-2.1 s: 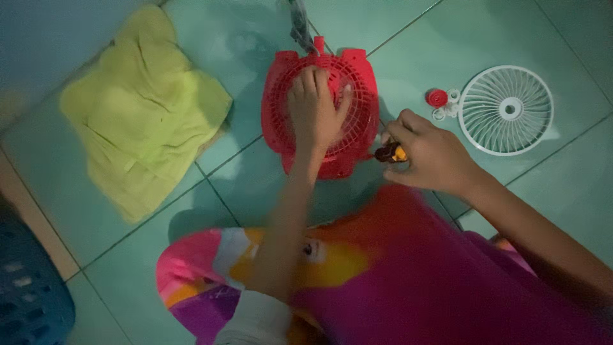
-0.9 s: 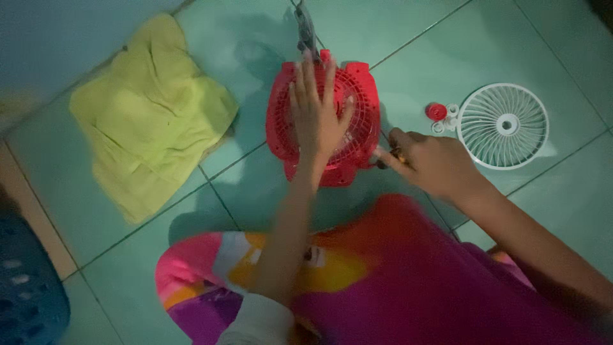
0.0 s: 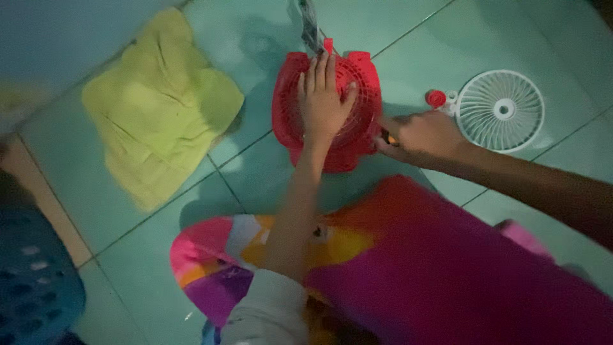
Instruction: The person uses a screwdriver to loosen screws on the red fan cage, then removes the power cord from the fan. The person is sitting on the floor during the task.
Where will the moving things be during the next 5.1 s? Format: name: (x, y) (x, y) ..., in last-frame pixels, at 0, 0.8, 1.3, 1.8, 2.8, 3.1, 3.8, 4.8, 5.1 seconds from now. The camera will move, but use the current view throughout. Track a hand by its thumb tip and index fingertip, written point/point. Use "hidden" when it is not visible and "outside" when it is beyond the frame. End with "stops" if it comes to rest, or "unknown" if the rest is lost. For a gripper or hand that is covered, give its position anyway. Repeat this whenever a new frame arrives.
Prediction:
black and yellow screwdriver: (386, 139) (400, 149) (388, 145) (388, 133) (387, 143) (394, 149) (413, 135) stops
red fan body with cage: (327, 109) (326, 107) (325, 107) (325, 106) (323, 110) (323, 109) (327, 114) (328, 121) (331, 121)
left hand: (353, 84)/(330, 56) (349, 84)/(325, 55) (351, 84)/(331, 50) (350, 82)/(328, 45) (351, 87)/(335, 62) (350, 88)/(333, 62) (340, 88)/(332, 72) (372, 112)/(355, 81) (373, 109)/(357, 80)
right hand: (379, 146)/(387, 129) (409, 163)/(416, 147) (390, 144)/(406, 135) (389, 124)/(398, 113) (386, 146)/(395, 126) (400, 152)/(414, 145) (411, 148)/(421, 119) (420, 131)/(438, 121) (416, 138)/(427, 115)

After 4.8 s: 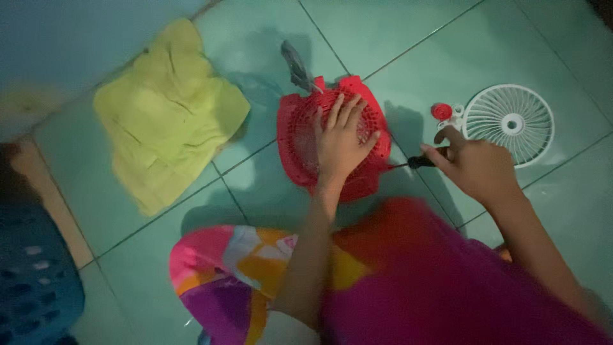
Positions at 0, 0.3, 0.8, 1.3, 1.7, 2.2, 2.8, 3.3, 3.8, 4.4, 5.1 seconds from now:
left hand: (378, 132)/(362, 100) (379, 128)/(364, 99) (378, 128)/(364, 95) (380, 126)/(360, 85) (381, 125)/(367, 86) (381, 129)/(370, 88) (378, 130)/(362, 88) (381, 128)/(367, 86) (382, 137)/(365, 94) stops
right hand: (427, 154)/(444, 144) (422, 163)/(433, 140) (413, 167)/(426, 144) (417, 163)/(431, 142) (422, 159)/(439, 152) (435, 157)/(447, 150) (416, 162)/(427, 153) (413, 149)/(430, 147) (418, 156)/(431, 143) (412, 162)/(429, 141) (430, 148)/(442, 142)

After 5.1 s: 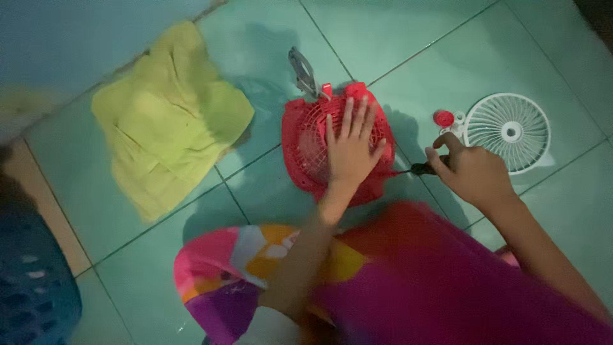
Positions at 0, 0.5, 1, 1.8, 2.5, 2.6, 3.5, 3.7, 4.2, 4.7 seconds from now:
right hand: (431, 156)/(442, 150) (430, 163)/(442, 160) (433, 160)/(443, 159) (421, 165)/(434, 152) (422, 168)/(434, 149) (418, 178)/(427, 151) (427, 163)/(443, 163) (414, 180)/(416, 156) (413, 182)/(410, 161) (429, 180)/(429, 156)

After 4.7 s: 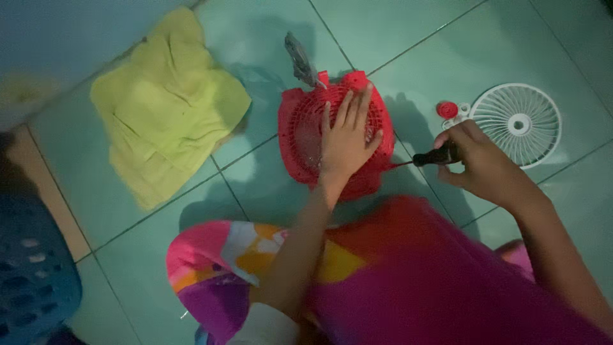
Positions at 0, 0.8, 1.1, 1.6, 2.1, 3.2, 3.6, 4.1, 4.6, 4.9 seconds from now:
black and yellow screwdriver: (426, 158) (447, 154) (477, 139) (477, 137) (461, 152) (435, 157) (426, 158) (439, 143) (445, 157) (429, 159)
left hand: (381, 132)/(366, 90) (383, 128)/(379, 92) (382, 131)/(373, 97) (384, 129)/(372, 94) (382, 130)/(377, 94) (380, 129)/(368, 97) stops
right hand: (433, 173)/(433, 147) (445, 150)/(458, 154) (431, 167)/(440, 138) (424, 171)/(437, 142) (424, 178)/(427, 144) (425, 173)/(439, 147) (429, 168)/(442, 153) (437, 137)/(464, 124) (446, 169)/(465, 164) (415, 171)/(419, 156)

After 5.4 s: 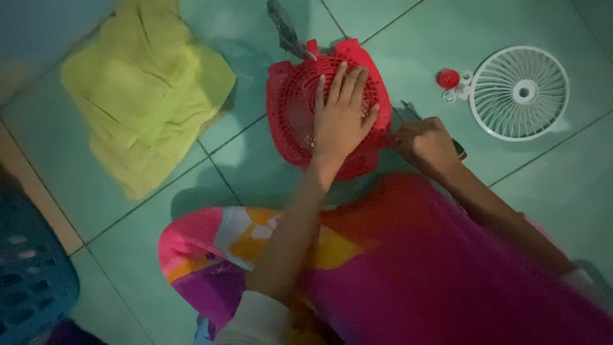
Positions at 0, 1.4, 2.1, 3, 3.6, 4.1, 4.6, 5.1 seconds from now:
left hand: (376, 105)/(362, 70) (376, 106)/(362, 72) (373, 107)/(360, 75) (382, 150)/(384, 123) (379, 152)/(378, 132) (371, 145)/(375, 119) (368, 146)/(376, 121) (369, 146)/(380, 121)
right hand: (394, 149)/(401, 145) (395, 147)/(398, 144) (394, 146)/(395, 132) (401, 156)/(390, 142) (404, 133)/(406, 135) (393, 145)/(386, 137) (391, 142)/(388, 131) (393, 141)/(395, 137)

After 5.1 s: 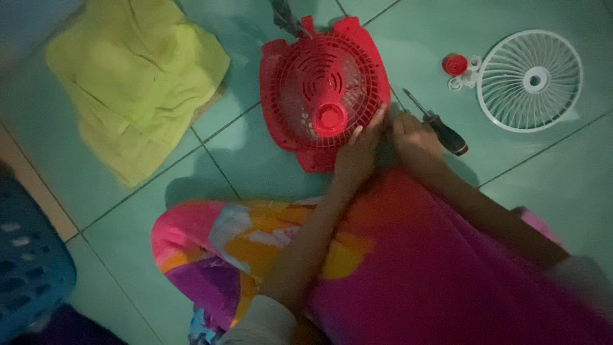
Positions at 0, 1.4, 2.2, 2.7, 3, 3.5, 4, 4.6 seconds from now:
small metal screw: hidden hidden hidden hidden hidden hidden (395, 124) (482, 103)
left hand: (371, 134)/(384, 107) (354, 79)/(346, 52) (360, 77)/(345, 50) (359, 78)/(347, 42) (356, 81)/(345, 47) stops
right hand: (397, 128)/(399, 124) (388, 138)/(386, 134) (398, 143)/(386, 126) (393, 140)/(386, 128) (393, 138)/(391, 127) (399, 146)/(391, 128) (405, 132)/(400, 122) (488, 100)/(483, 102)

